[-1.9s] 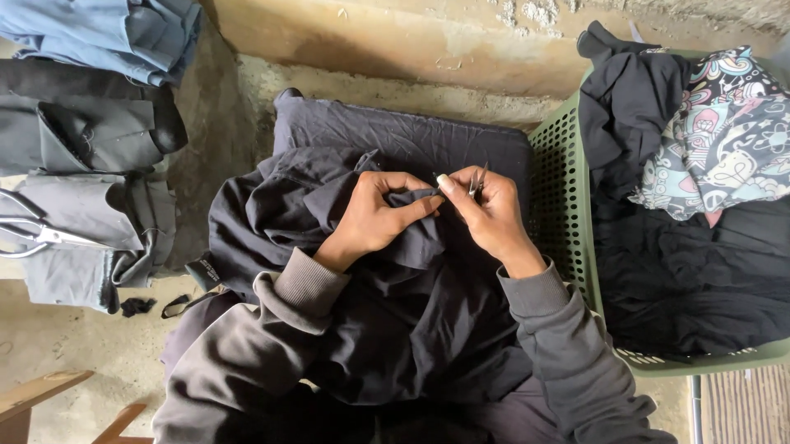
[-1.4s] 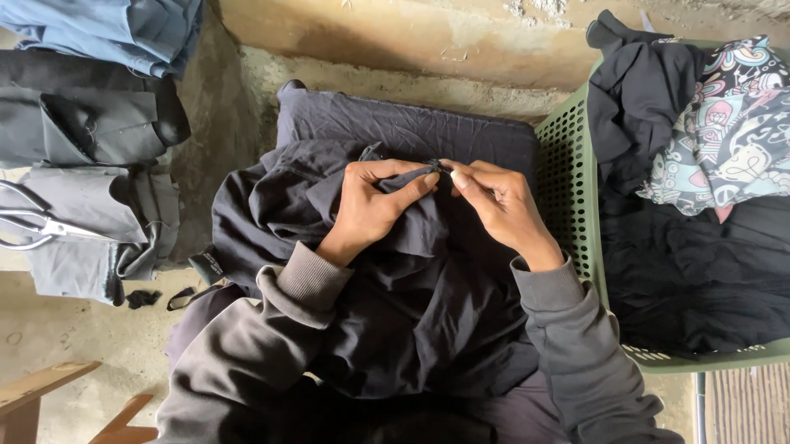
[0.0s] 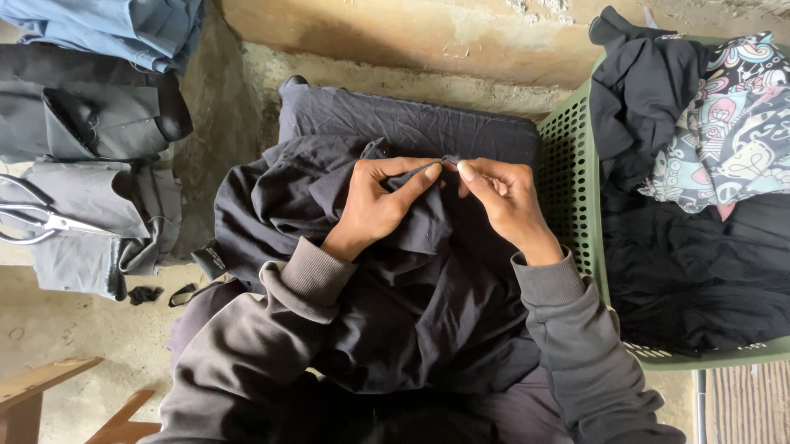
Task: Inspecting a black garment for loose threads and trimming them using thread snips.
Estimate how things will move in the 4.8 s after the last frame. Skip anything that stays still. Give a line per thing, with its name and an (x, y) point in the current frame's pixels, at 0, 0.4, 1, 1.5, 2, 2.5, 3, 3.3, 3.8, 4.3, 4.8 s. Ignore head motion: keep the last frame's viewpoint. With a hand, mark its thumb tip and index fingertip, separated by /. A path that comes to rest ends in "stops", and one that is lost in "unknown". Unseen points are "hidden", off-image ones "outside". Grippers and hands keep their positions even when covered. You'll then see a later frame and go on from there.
black garment: (383, 269) (385, 272) (393, 277) (399, 309) (410, 279) (412, 293) (416, 310) (409, 307) (411, 312) stops
metal thread snips: (459, 169) (471, 175) (484, 174) (557, 194) (584, 198) (573, 219) (581, 225) (571, 210) (579, 229) (573, 217) (542, 230)
left hand: (440, 171)/(445, 160) (437, 172)/(446, 156) (437, 178)/(448, 163) (482, 266)/(448, 263) (446, 217)/(384, 71) (467, 251)/(426, 124) (519, 245)/(516, 200) (510, 234)/(508, 216) (519, 255)/(523, 248) (513, 242)/(515, 240) (512, 235)/(515, 233)
right hand: (460, 168)/(450, 180) (443, 175)/(453, 192) (461, 171)/(467, 179) (520, 186)/(519, 184) (549, 185)/(559, 191) (537, 209)/(552, 217) (533, 208)/(528, 227) (556, 224)/(514, 179) (521, 208)/(521, 229) (606, 212)/(532, 178) (541, 223)/(524, 239)

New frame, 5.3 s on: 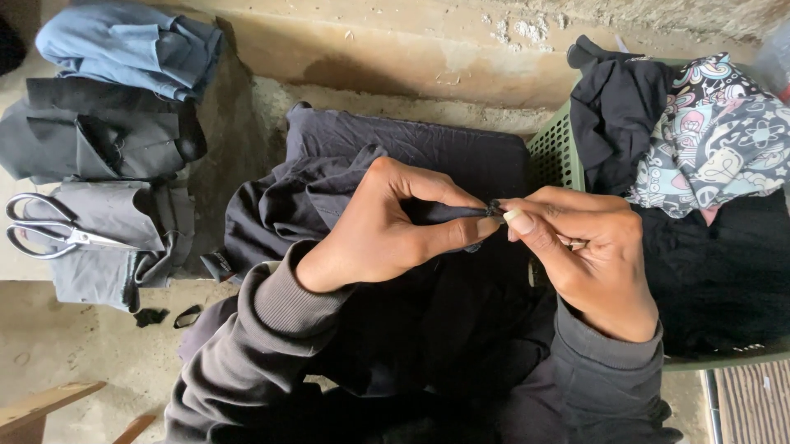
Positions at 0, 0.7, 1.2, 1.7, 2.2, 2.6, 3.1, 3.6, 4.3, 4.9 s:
black garment: (401, 294) (401, 291) (400, 283) (403, 270) (394, 258) (389, 253) (393, 272) (393, 268) (398, 255) (404, 255)
metal thread snips: (518, 221) (524, 218) (522, 217) (475, 197) (496, 202) (516, 207) (494, 195) (474, 203) (570, 209) (589, 223)
left hand: (493, 223)/(496, 223) (493, 218)/(497, 220) (479, 210)/(487, 192) (446, 158)/(444, 149) (383, 108)/(379, 102) (364, 99)/(361, 95) (423, 165)/(424, 154) (401, 147)/(400, 137) (336, 117)/(319, 127) (373, 150)/(367, 139)
right hand: (513, 212)/(504, 223) (512, 201)/(509, 230) (476, 232)/(460, 185) (421, 227)/(476, 218) (435, 226)/(458, 200) (471, 185)/(479, 193) (446, 192)/(431, 169) (441, 213)/(423, 209) (513, 181)/(530, 200) (532, 179)/(562, 200)

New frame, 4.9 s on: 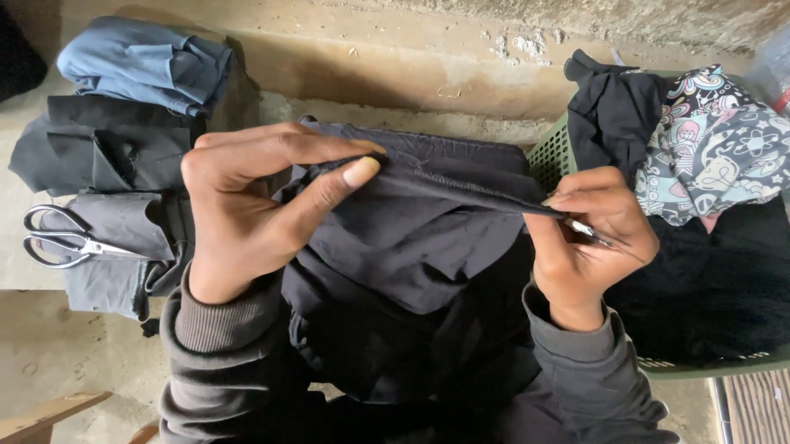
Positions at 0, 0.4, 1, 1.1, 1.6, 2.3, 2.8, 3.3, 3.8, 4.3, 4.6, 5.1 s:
black garment: (407, 261) (399, 263) (396, 264) (397, 265) (397, 255) (404, 284) (406, 281) (408, 279) (400, 247) (407, 263) (405, 257) (407, 264)
metal thread snips: (585, 231) (527, 235) (495, 250) (497, 248) (533, 239) (533, 241) (563, 226) (564, 208) (578, 184) (586, 171) (594, 166) (578, 168)
left hand: (378, 162)/(372, 152) (342, 127)/(343, 122) (345, 139)/(353, 136) (343, 135)/(350, 130) (312, 93)/(319, 97) (448, 242)/(448, 155) (457, 217)/(459, 197) (453, 202)/(450, 193) (503, 341)/(500, 324) (379, 220)/(354, 189) (353, 146)/(341, 152) (398, 154)/(381, 132)
right hand: (530, 188)/(559, 208) (477, 242)/(482, 239) (440, 254)/(441, 246) (446, 241)/(451, 240) (482, 209)/(496, 206) (477, 207)/(489, 207) (494, 192)/(499, 200) (498, 180)/(502, 186) (506, 171)/(510, 170) (523, 157)/(520, 162) (537, 151)/(530, 155) (533, 143)/(527, 147)

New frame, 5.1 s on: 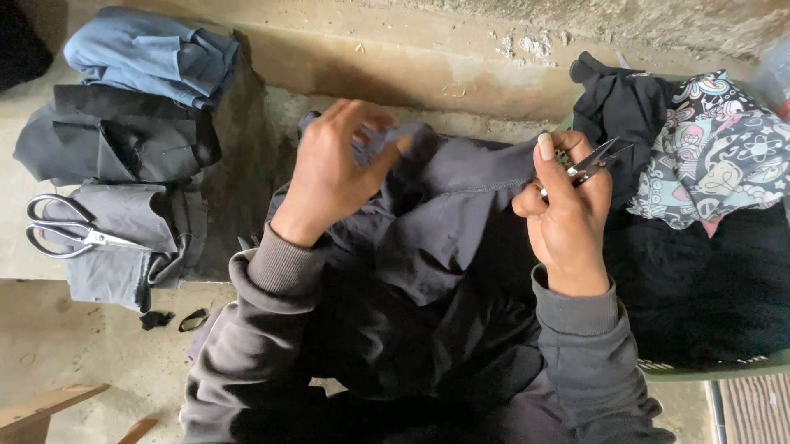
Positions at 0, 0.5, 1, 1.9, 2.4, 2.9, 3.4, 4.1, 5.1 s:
black garment: (413, 259) (417, 265) (417, 265) (415, 260) (418, 259) (412, 243) (412, 243) (413, 288) (416, 278)
metal thread snips: (586, 166) (591, 168) (590, 168) (590, 167) (595, 166) (596, 172) (573, 163) (504, 220) (548, 213)
left hand: (408, 149)/(391, 127) (449, 208)/(449, 205) (442, 180)/(443, 183) (333, 139)/(319, 107) (398, 171)/(381, 179) (313, 84)/(286, 119) (335, 90)/(323, 111) (445, 239)/(473, 249) (443, 212)/(463, 215)
right hand: (542, 141)/(536, 145) (544, 141)/(538, 148) (543, 142)/(538, 145) (543, 143)/(539, 148) (550, 140)/(546, 148) (563, 133)/(567, 144) (534, 136)/(550, 132) (478, 239)/(454, 200) (501, 197)/(497, 192)

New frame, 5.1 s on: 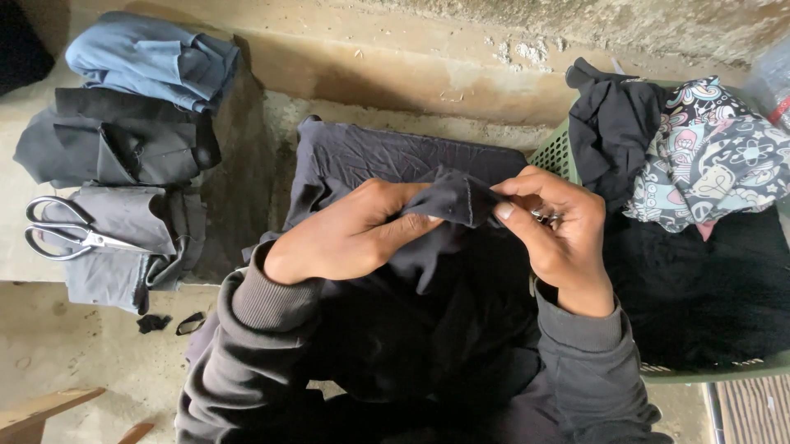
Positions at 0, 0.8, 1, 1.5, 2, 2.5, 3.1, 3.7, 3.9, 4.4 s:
metal thread snips: (543, 217) (542, 226) (573, 219) (595, 226) (538, 251) (538, 237) (551, 251) (555, 268) (569, 245) (560, 241)
left hand: (440, 216)/(460, 219) (442, 233)/(461, 194) (468, 214)/(468, 192) (454, 246)/(449, 273) (423, 177)/(425, 194) (457, 211)/(461, 211) (454, 222)/(459, 200) (459, 214)/(452, 210) (471, 232)/(449, 213) (443, 211)/(467, 178)
right hand: (498, 201)/(494, 197) (496, 192)/(493, 198) (526, 193)/(523, 203) (535, 226)/(539, 226) (486, 246)/(504, 256) (475, 234)/(485, 232) (486, 226)/(492, 227) (486, 231)/(503, 226) (514, 210)/(516, 231) (506, 219)/(514, 243)

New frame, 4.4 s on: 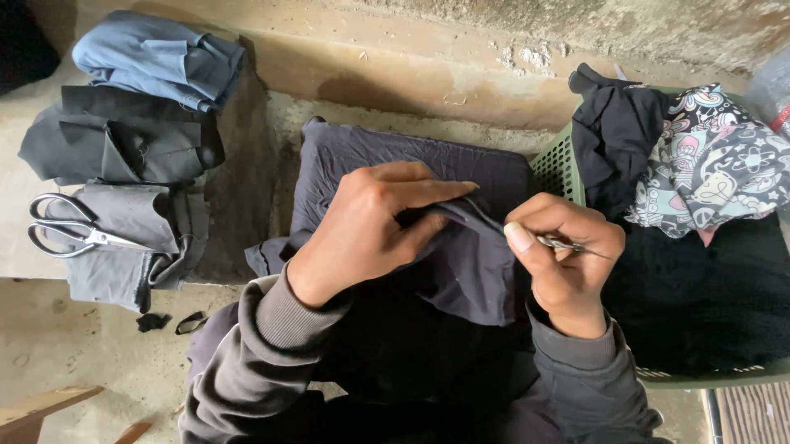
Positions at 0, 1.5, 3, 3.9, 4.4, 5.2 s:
black garment: (420, 290) (424, 297) (420, 281) (442, 262) (450, 253) (451, 246)
metal thread snips: (565, 244) (521, 231) (565, 212) (644, 191) (673, 197) (700, 205)
left hand: (449, 213)/(474, 181) (471, 237)/(473, 229) (446, 162)/(452, 189) (398, 207)/(357, 247) (411, 196)/(408, 203) (361, 153)/(317, 173)
right hand: (512, 222)/(519, 246) (490, 229)/(494, 247) (525, 222)/(508, 219) (618, 174)/(621, 165) (674, 172)/(680, 157) (716, 177)/(707, 181)

